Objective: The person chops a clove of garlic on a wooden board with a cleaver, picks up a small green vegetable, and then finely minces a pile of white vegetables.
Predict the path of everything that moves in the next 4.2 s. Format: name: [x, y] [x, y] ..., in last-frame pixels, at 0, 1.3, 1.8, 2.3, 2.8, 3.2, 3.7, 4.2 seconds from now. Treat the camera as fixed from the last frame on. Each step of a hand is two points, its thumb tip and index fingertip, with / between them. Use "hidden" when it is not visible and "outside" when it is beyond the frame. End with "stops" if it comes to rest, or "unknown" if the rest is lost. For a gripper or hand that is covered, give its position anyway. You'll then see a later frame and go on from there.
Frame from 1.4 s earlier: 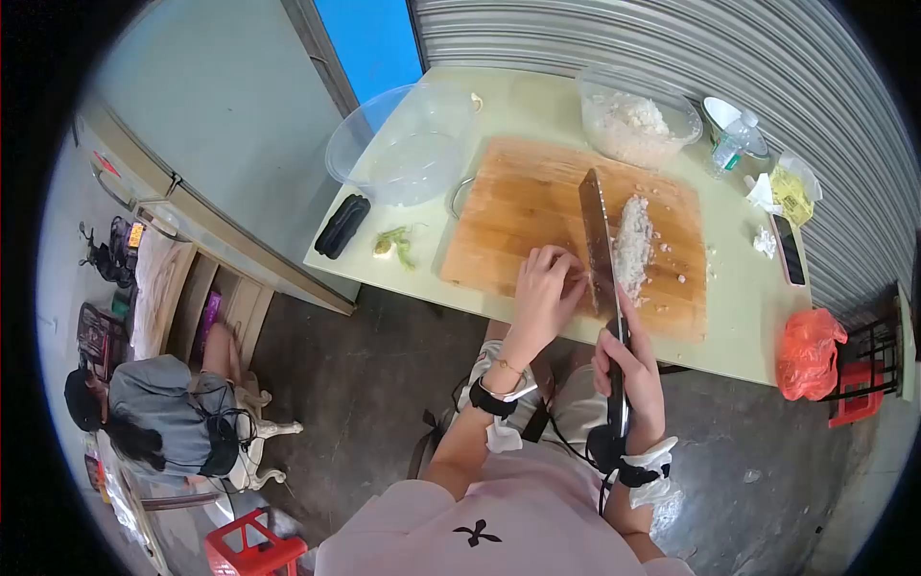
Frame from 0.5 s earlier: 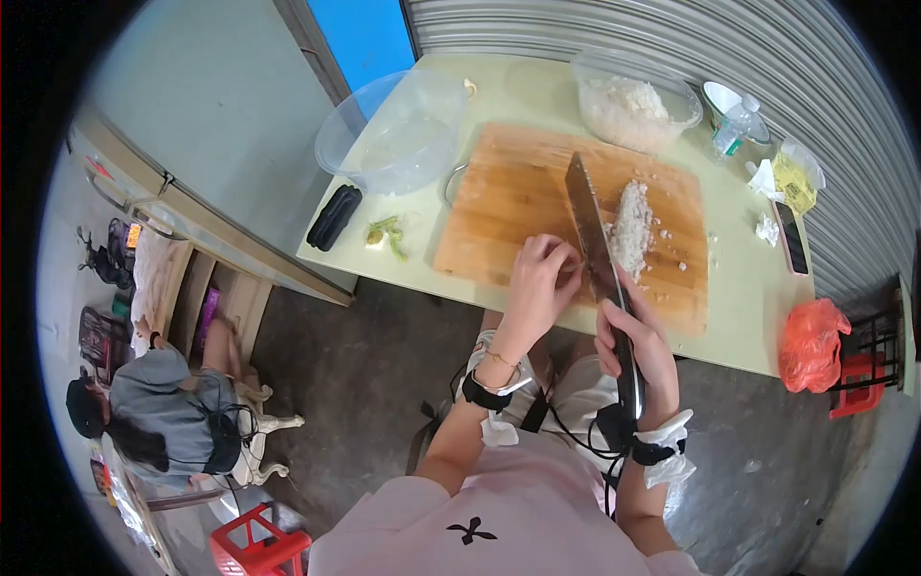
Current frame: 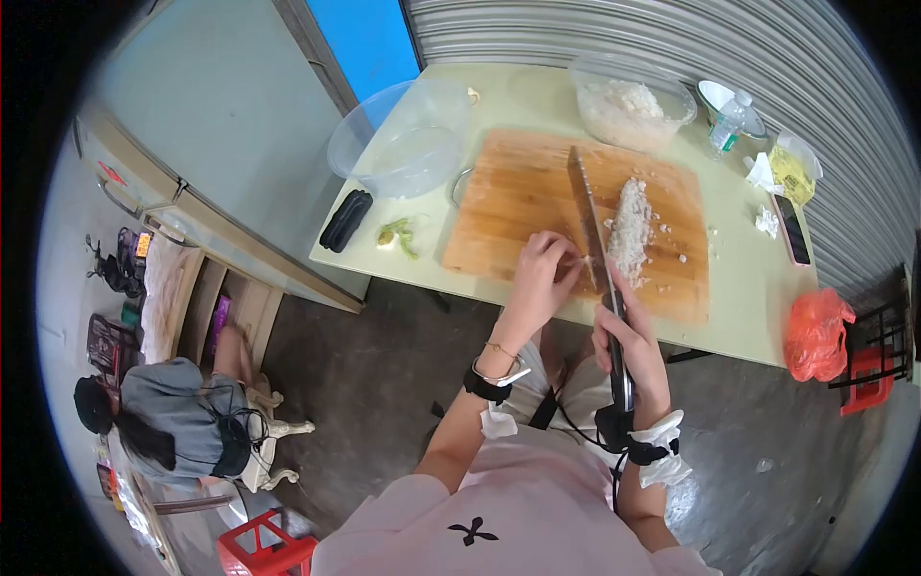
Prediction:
right hand: [599, 311]/[607, 260] [609, 301]/[612, 265] [604, 297]/[606, 259] [601, 284]/[604, 249] [614, 300]/[620, 267] [613, 307]/[621, 270] stops

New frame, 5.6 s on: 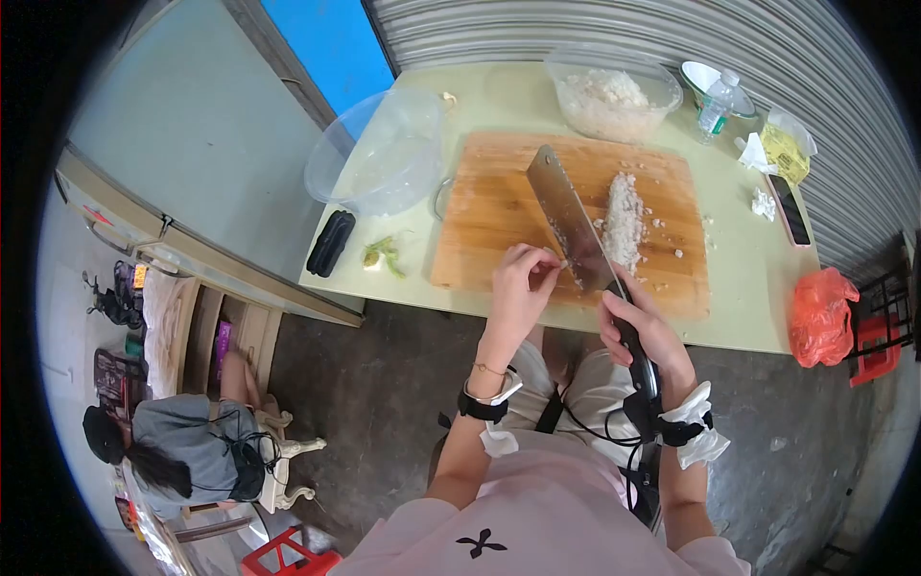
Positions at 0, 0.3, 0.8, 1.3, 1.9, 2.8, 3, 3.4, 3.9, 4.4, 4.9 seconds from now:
steel cleaver with black handle: [569, 231] [567, 229] [590, 227] [587, 224] [568, 225] [570, 222] [576, 228] [565, 232] [564, 227] [582, 227] [577, 225]
left hand: [555, 270]/[554, 264] [555, 270]/[554, 262] [556, 268]/[554, 261] [555, 269]/[553, 262] [555, 269]/[553, 262] [553, 271]/[552, 263] [553, 271]/[549, 263] [553, 270]/[550, 263] [552, 271]/[551, 263] [606, 366]/[607, 346] [659, 450]/[655, 432]

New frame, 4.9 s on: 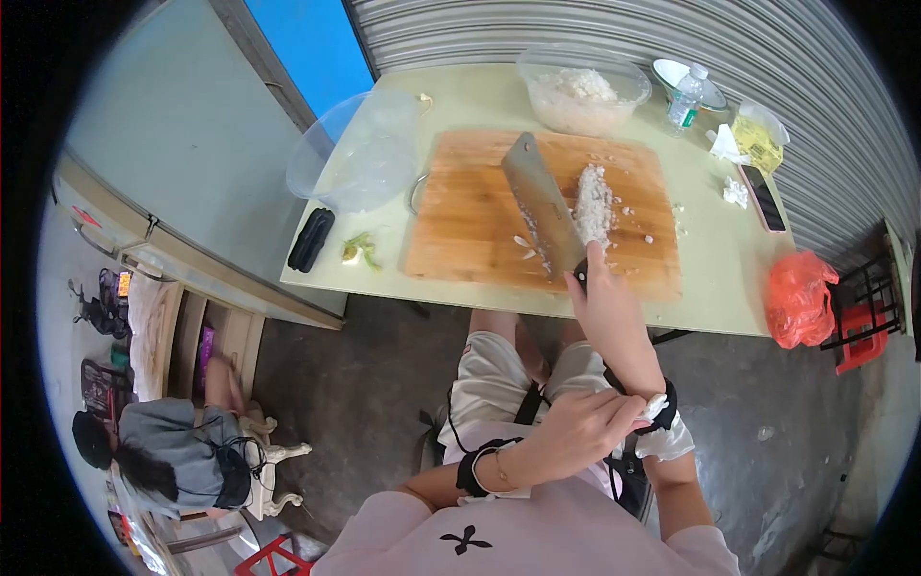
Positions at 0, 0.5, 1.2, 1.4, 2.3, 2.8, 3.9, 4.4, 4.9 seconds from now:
steel cleaver with black handle: [545, 212] [533, 214] [545, 211] [540, 212] [529, 209] [523, 211] [548, 203] [532, 203] [525, 208]
left hand: [638, 428]/[631, 408] [659, 425]/[647, 410] [508, 258]/[506, 242] [510, 242]/[510, 234] stops
right hand: [570, 276]/[587, 254] [560, 280]/[578, 262] [571, 281]/[590, 261] [569, 282]/[587, 262] [562, 271]/[576, 255] [550, 272]/[567, 254] [569, 268]/[590, 256] [554, 268]/[575, 254] [551, 271]/[567, 251]

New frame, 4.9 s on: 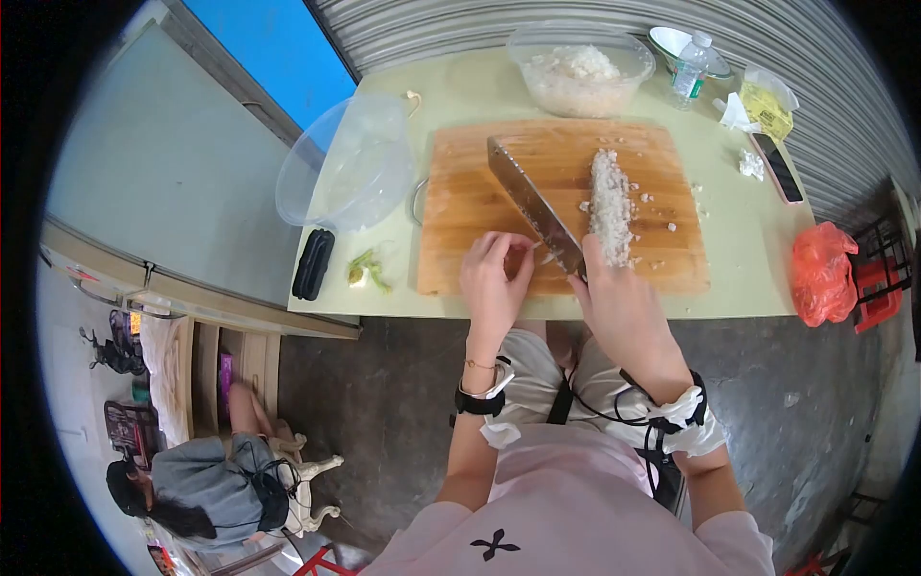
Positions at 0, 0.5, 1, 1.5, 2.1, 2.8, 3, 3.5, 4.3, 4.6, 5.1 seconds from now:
right hand: [575, 279]/[591, 255] [593, 276]/[609, 255] [581, 272]/[599, 252] [580, 288]/[595, 269] [584, 271]/[601, 253] [588, 290]/[606, 266] [585, 293]/[603, 270] [576, 267]/[593, 246] [579, 282]/[596, 263] [574, 279]/[588, 261] [589, 276]/[606, 255]

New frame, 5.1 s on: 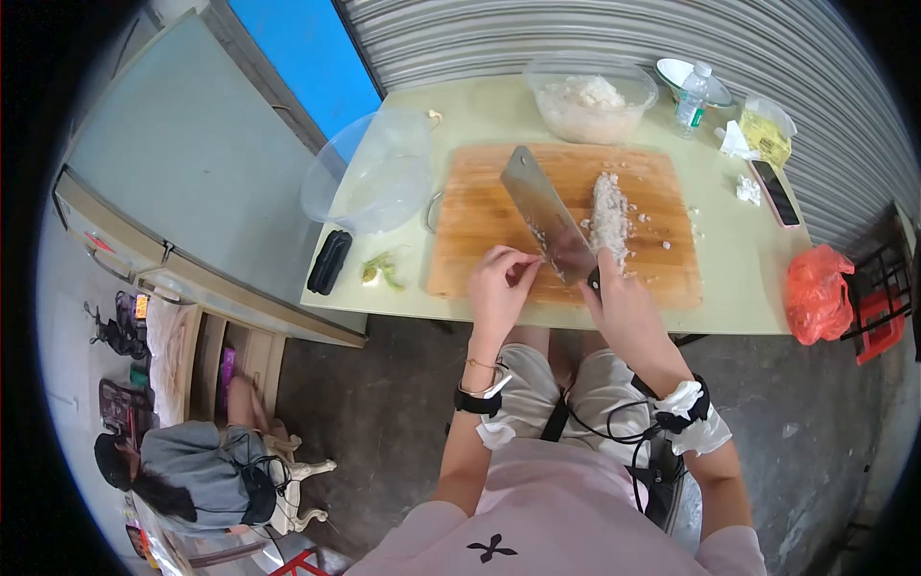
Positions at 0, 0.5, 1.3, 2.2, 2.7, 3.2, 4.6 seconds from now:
steel cleaver with black handle: [550, 220] [539, 230] [545, 231] [526, 232] [537, 229] stops
right hand: [585, 284]/[601, 265] [577, 286]/[591, 267] [584, 298]/[597, 277] [569, 297]/[576, 270] [573, 297]/[586, 276] [578, 303]/[590, 280] [587, 293]/[589, 259]

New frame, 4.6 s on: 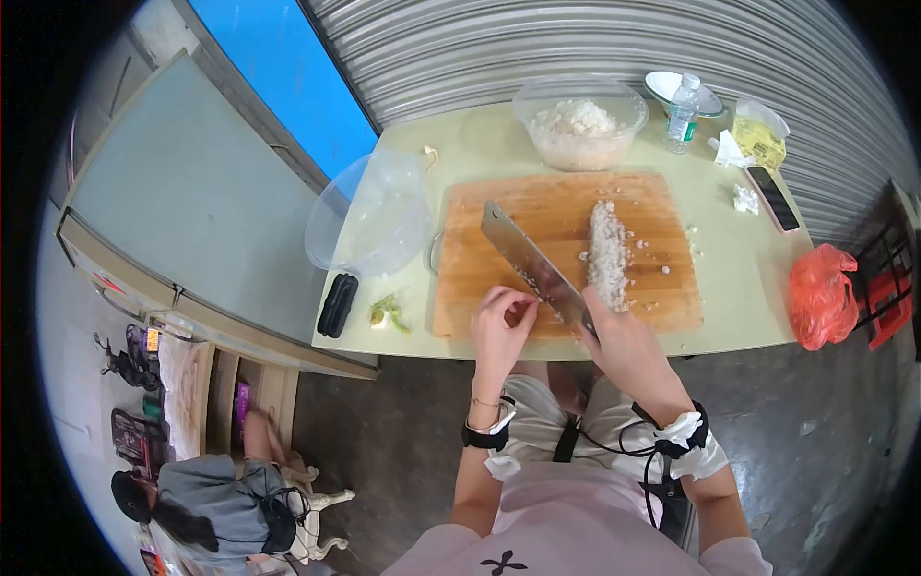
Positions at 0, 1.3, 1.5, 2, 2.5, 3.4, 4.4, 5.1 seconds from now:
steel cleaver with black handle: [538, 269] [529, 268] [530, 263] [544, 253] [554, 258] [594, 259] [544, 278] [544, 261]
left hand: [532, 304]/[528, 301] [536, 300]/[529, 295] [534, 299]/[528, 295] [536, 299]/[531, 295] [539, 303]/[532, 290] [546, 282]/[543, 283] [536, 306]/[531, 298] [535, 307]/[530, 300]
right hand: [587, 328]/[587, 294] [571, 326]/[576, 308] [575, 321]/[582, 307] [577, 319]/[593, 303] [577, 344]/[590, 320] [614, 350]/[627, 318] [584, 348]/[590, 319] [575, 331]/[586, 308]

